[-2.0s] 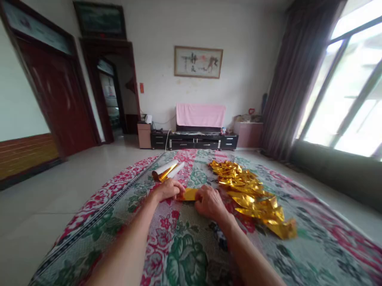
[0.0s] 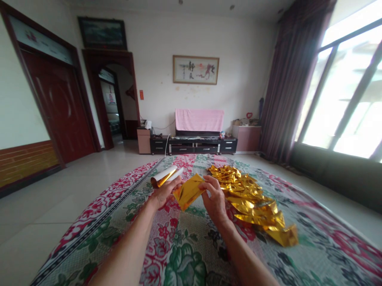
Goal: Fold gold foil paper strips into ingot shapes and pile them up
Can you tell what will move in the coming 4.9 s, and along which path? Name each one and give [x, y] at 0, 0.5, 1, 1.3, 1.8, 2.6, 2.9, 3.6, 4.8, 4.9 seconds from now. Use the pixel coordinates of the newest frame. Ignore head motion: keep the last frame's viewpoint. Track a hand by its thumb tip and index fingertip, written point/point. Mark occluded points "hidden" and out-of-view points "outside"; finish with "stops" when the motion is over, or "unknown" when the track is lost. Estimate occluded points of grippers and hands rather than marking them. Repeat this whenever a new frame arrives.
gold foil paper strip: [190, 191] [187, 186] [189, 183] [191, 181] [190, 185] [193, 182] [194, 184] [187, 185] [188, 213] [188, 213]
left hand: [180, 177]/[186, 184] [185, 187]/[183, 183] [187, 184]/[186, 184] [177, 176]/[177, 170] [181, 183]/[181, 178] [182, 189]/[187, 184] [185, 186]/[188, 182] [177, 181]/[179, 180] [176, 201]/[178, 192] [177, 202]/[180, 199]
right hand: [204, 189]/[199, 189] [206, 193]/[205, 180] [202, 195]/[195, 188] [204, 191]/[200, 188] [205, 191]/[201, 190] [209, 186]/[206, 186] [208, 186]/[205, 187] [201, 183]/[199, 188] [196, 223]/[190, 225] [196, 223]/[190, 225]

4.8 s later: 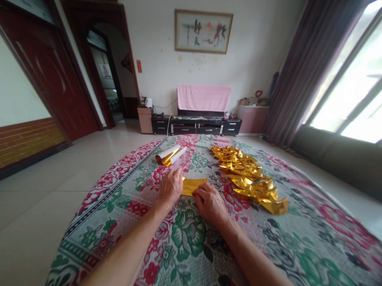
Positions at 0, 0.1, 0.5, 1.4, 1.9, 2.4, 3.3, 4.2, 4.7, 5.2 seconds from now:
left hand: [181, 176]/[182, 169] [181, 177]/[183, 175] [189, 187]/[191, 186] [189, 191]/[190, 182] [178, 191]/[187, 183] [179, 187]/[185, 187] [182, 184]/[184, 179] [185, 174]/[192, 172] [182, 190]/[191, 189] [190, 187]/[188, 190]
right hand: [198, 195]/[193, 196] [198, 195]/[193, 196] [200, 190]/[196, 195] [202, 190]/[202, 190] [207, 192]/[201, 191] [209, 191]/[201, 191] [206, 191]/[206, 185] [209, 184]/[205, 179] [210, 195]/[205, 192] [208, 187]/[207, 193]

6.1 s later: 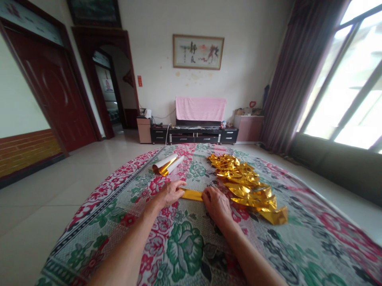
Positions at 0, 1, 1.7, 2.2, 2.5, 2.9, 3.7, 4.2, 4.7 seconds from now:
gold foil paper strip: [193, 195] [193, 195] [193, 194] [193, 187] [192, 185] [192, 185] [191, 186] [191, 182] [192, 181]
left hand: [182, 192]/[187, 185] [183, 192]/[186, 188] [183, 193]/[186, 189] [183, 186]/[183, 187] [183, 181]/[183, 178] [183, 182]/[184, 178] [188, 184]/[190, 179] [189, 189]/[195, 181] [192, 187]/[199, 183]
right hand: [206, 193]/[205, 196] [205, 194]/[205, 197] [207, 190]/[204, 193] [209, 185]/[206, 187] [207, 186]/[206, 187] [207, 186]/[205, 184] [195, 189]/[193, 187] [196, 190]/[192, 190] [196, 189]/[190, 186]

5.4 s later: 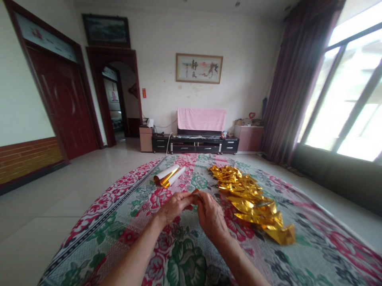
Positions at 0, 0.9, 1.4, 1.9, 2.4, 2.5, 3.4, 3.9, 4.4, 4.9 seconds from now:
gold foil paper strip: [195, 195] [196, 198] [195, 201] [194, 202] [194, 198] [194, 199] [197, 200] [208, 184] [209, 182] [208, 186]
left hand: [195, 198]/[202, 197] [195, 197]/[201, 199] [195, 196]/[199, 197] [194, 196]/[197, 200] [192, 193]/[197, 196] [192, 193]/[196, 191] [189, 181]/[192, 180] [198, 170]/[199, 174] [201, 172]/[201, 175] [197, 174]/[198, 174]
right hand: [201, 202]/[195, 196] [203, 197]/[199, 193] [201, 198]/[196, 196] [199, 200]/[195, 197] [199, 200]/[199, 200] [199, 199]/[197, 200] [203, 196]/[200, 190] [220, 180]/[221, 173] [225, 179]/[227, 172] [224, 178]/[219, 180]

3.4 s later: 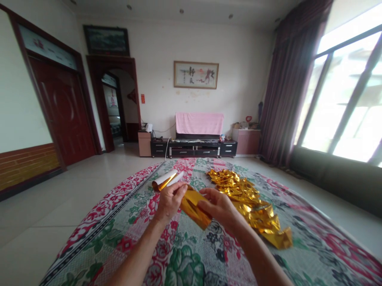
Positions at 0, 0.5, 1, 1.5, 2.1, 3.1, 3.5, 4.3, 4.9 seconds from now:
gold foil paper strip: [195, 205] [205, 189] [206, 187] [205, 191] [206, 191] [205, 191] [201, 199] [193, 212] [193, 211]
left hand: [187, 187]/[189, 185] [195, 176]/[196, 180] [198, 178]/[198, 180] [194, 179]/[195, 179] [193, 179]/[195, 178] [193, 180]/[194, 180] [190, 184]/[192, 190] [181, 199]/[180, 204] [184, 200]/[181, 198]
right hand: [200, 201]/[198, 195] [217, 185]/[217, 178] [221, 184]/[223, 177] [220, 183]/[215, 185] [222, 185]/[218, 185] [223, 185]/[218, 185] [216, 192]/[212, 193] [204, 205]/[203, 211] [205, 207]/[203, 202]

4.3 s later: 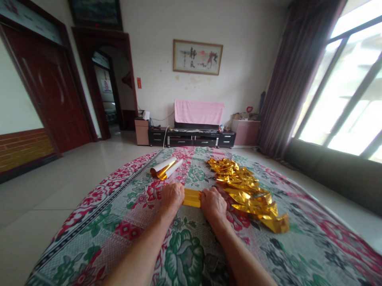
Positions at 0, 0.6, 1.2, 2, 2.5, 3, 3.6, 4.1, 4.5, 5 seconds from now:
left hand: [180, 185]/[180, 190] [183, 187]/[181, 185] [187, 190]/[183, 190] [190, 202]/[183, 195] stops
right hand: [204, 192]/[202, 197] [204, 193]/[202, 189] [199, 194]/[198, 195] [200, 202]/[198, 199] [200, 205]/[198, 200] [204, 202]/[197, 199] [200, 196]/[197, 197] [190, 218]/[191, 200] [197, 224]/[196, 205] [199, 201]/[189, 195]

